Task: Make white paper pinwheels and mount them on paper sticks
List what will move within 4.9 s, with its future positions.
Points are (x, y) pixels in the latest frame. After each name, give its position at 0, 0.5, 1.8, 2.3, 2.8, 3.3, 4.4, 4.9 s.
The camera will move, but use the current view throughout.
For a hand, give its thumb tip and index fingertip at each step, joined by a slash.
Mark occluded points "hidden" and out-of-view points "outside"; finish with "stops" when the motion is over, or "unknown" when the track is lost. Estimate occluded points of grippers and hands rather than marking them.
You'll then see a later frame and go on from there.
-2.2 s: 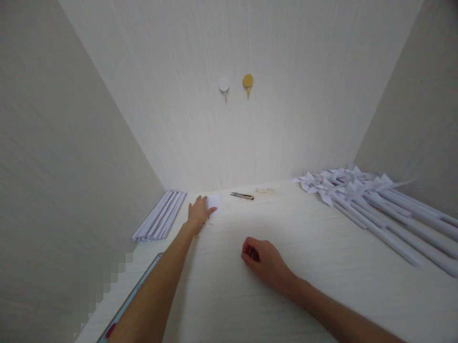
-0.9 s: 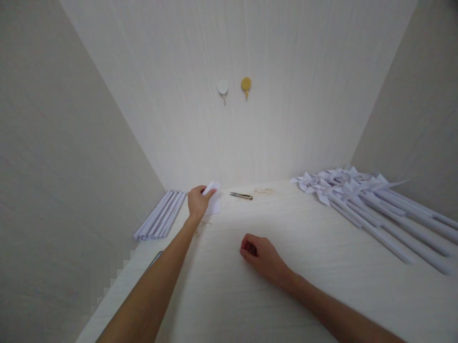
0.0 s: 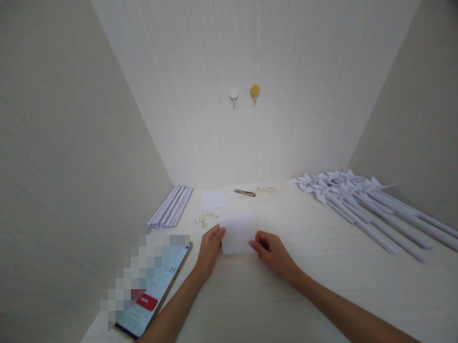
square white paper sheet: (238, 236) (238, 239) (243, 231) (242, 231) (242, 234) (253, 254) (239, 242) (250, 261)
left hand: (225, 228)/(232, 229) (231, 231)/(226, 224) (239, 245)/(239, 238) (237, 240)/(237, 242) (234, 237)/(235, 245) (243, 249)/(239, 256) (245, 241)/(242, 243) (252, 258)/(257, 258)
right hand: (251, 243)/(260, 252) (253, 244)/(249, 224) (252, 240)/(252, 238) (256, 232)/(255, 237) (253, 238)/(255, 244) (252, 240)/(253, 245) (244, 251)/(252, 255) (253, 242)/(245, 237)

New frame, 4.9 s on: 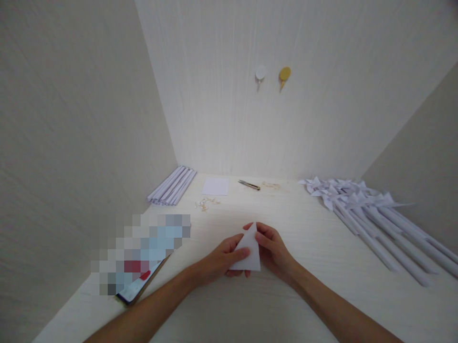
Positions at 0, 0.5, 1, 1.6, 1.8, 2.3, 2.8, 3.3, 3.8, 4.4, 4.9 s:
square white paper sheet: (249, 252) (251, 251) (253, 253) (252, 255) (253, 255) (253, 256) (253, 252) (229, 235) (228, 233) (223, 237) (224, 239)
left hand: (252, 249)/(255, 250) (257, 261)/(254, 249) (258, 266)/(256, 254) (256, 268)/(255, 256) (257, 268)/(256, 256) (257, 271)/(257, 256) (254, 263)/(255, 252) (226, 218)/(223, 220) (216, 213)/(225, 209) (218, 212)/(220, 217) (211, 214)/(221, 212)
right hand: (255, 234)/(246, 227) (252, 234)/(248, 231) (255, 228)/(251, 232) (255, 229)/(255, 235) (255, 230)/(256, 237) (256, 228)/(255, 236) (254, 228)/(252, 234) (245, 235)/(247, 241) (244, 235)/(246, 244) (237, 249)/(243, 258) (239, 249)/(246, 257)

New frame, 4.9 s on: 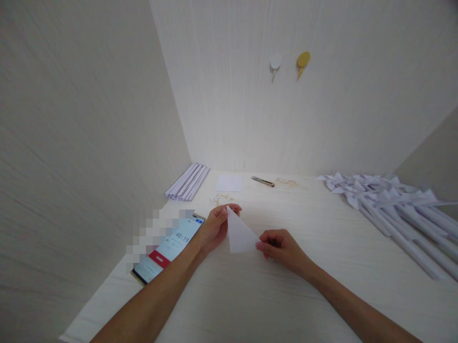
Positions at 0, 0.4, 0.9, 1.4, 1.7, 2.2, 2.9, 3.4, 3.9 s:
square white paper sheet: (240, 235) (240, 235) (240, 235) (240, 235) (239, 235) (238, 238) (239, 251) (238, 252) (239, 255)
left hand: (227, 209)/(236, 208) (230, 209)/(236, 213) (233, 210)/(237, 211) (233, 207)/(235, 212) (232, 207)/(232, 213) (229, 209)/(232, 214) (240, 216)/(240, 222) (243, 218)/(242, 226) (241, 219)/(241, 226)
right hand: (255, 245)/(262, 255) (255, 247)/(263, 256) (254, 250)/(265, 261) (254, 250)/(265, 260) (254, 250)/(266, 258) (248, 254)/(265, 260) (243, 267)/(261, 271) (240, 276)/(255, 279) (244, 272)/(260, 276)

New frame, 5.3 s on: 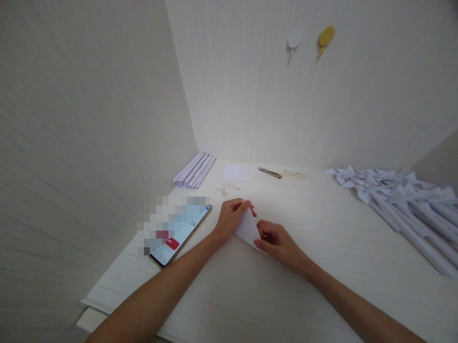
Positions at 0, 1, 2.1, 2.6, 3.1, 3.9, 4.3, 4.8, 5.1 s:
square white paper sheet: (248, 230) (273, 216) (279, 219) (280, 230) (278, 231) (271, 230) (272, 226) (260, 215) (255, 210)
left hand: (252, 201)/(254, 211) (257, 209)/(256, 219) (261, 221)/(268, 211) (270, 233)/(276, 232) (272, 232)/(270, 238) (267, 222)/(272, 214) (267, 223)/(268, 230) (239, 193)/(257, 203) (256, 205)/(256, 210)
right hand: (253, 239)/(265, 244) (288, 204)/(290, 213) (292, 202)/(293, 212) (281, 206)/(284, 218) (276, 209)/(280, 219) (274, 211)/(278, 221) (268, 220)/(274, 227) (274, 211)/(277, 212) (271, 216)/(277, 214)

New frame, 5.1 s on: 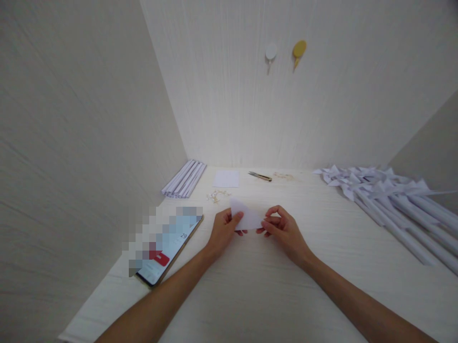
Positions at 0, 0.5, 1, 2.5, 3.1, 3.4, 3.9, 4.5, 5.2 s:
square white paper sheet: (245, 217) (251, 244) (250, 242) (228, 216) (251, 244) (256, 230) (256, 223) stops
left hand: (246, 211)/(246, 216) (250, 220)/(249, 224) (237, 207)/(244, 222) (221, 202)/(222, 213) (228, 203)/(234, 214) (250, 216)/(246, 229) (249, 216)/(250, 230) (250, 218)/(255, 225) (252, 223)/(251, 226)
right hand: (261, 222)/(267, 219) (255, 234)/(260, 239) (254, 234)/(260, 239) (264, 221)/(267, 229) (255, 234)/(263, 243) (259, 222)/(263, 232) (260, 221)/(266, 222) (261, 219)/(265, 222) (263, 220)/(259, 224)

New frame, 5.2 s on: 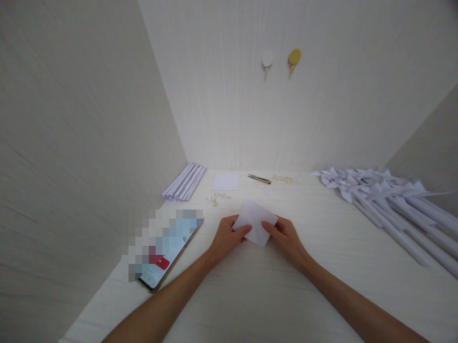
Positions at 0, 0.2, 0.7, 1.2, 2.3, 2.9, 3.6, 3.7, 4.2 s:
square white paper sheet: (255, 223) (255, 222) (256, 223) (258, 222) (253, 214) (248, 227) (251, 243) stops
left hand: (252, 225)/(250, 229) (247, 221)/(243, 226) (241, 216)/(243, 207) (243, 225)/(246, 220) (253, 223)/(252, 208) (248, 215)/(255, 218) (253, 228)/(262, 233) (255, 229)/(263, 239) (255, 227)/(260, 242)
right hand: (262, 222)/(258, 226) (261, 223)/(264, 228) (266, 220)/(267, 206) (270, 218)/(265, 218) (255, 229)/(256, 235) (246, 252)/(249, 257) (260, 232)/(252, 216) (262, 232)/(253, 221) (260, 227)/(262, 232)

